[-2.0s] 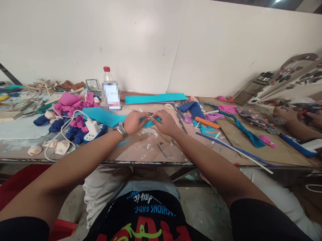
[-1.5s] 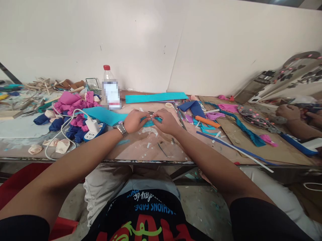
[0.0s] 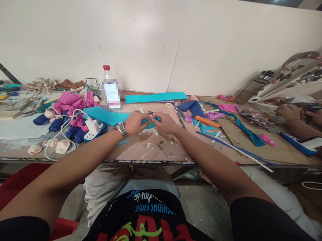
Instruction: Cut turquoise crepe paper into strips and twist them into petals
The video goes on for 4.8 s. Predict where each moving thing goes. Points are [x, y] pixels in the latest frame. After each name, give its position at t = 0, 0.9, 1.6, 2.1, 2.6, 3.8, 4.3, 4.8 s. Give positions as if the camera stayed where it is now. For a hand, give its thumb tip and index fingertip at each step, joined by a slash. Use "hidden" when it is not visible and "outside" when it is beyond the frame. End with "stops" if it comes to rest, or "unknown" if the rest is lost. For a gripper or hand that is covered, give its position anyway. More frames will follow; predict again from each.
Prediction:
left hand: [150, 121]/[152, 122] [150, 115]/[150, 116] [149, 115]/[150, 116] [150, 115]/[150, 115] [153, 117]/[154, 117] [154, 117]/[154, 118] [151, 123]/[149, 126] [151, 123]/[150, 125]
right hand: [153, 120]/[153, 122] [149, 122]/[150, 120] [146, 126]/[152, 130] [145, 128]/[150, 130] [145, 123]/[150, 129] unknown

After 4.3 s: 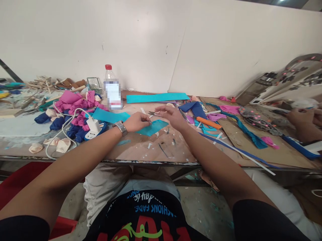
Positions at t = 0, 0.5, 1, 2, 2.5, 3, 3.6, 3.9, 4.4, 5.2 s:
left hand: [152, 123]/[150, 126] [152, 123]/[151, 125] [152, 124]/[150, 126] [147, 121]/[148, 121] [148, 121]/[146, 124] [148, 118]/[147, 119] [148, 116]/[147, 116] [148, 117]/[148, 118] [146, 121]/[151, 117] [152, 124]/[145, 128]
right hand: [161, 112]/[156, 111] [154, 121]/[154, 123] [154, 123]/[153, 123] [156, 121]/[155, 121] [159, 122]/[157, 122] [160, 121]/[160, 122] [160, 120]/[160, 121] [159, 120]/[159, 122] [157, 122]/[157, 123] [154, 124]/[153, 124]

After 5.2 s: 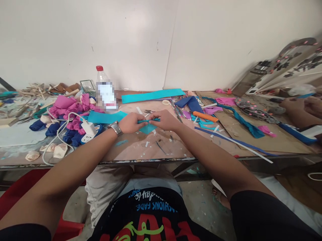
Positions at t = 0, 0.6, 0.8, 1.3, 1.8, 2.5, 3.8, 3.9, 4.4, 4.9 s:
left hand: [148, 123]/[141, 127] [146, 122]/[143, 126] [145, 122]/[142, 126] [146, 122]/[141, 126] [143, 119]/[141, 124] [147, 118]/[143, 124] [148, 121]/[146, 122] stops

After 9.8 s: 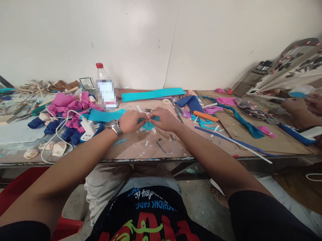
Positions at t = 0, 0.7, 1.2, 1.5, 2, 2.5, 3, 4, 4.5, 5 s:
left hand: [146, 121]/[148, 121] [148, 121]/[147, 122] [145, 121]/[145, 123] [147, 121]/[147, 123] [147, 120]/[146, 123] [148, 121]/[144, 124] stops

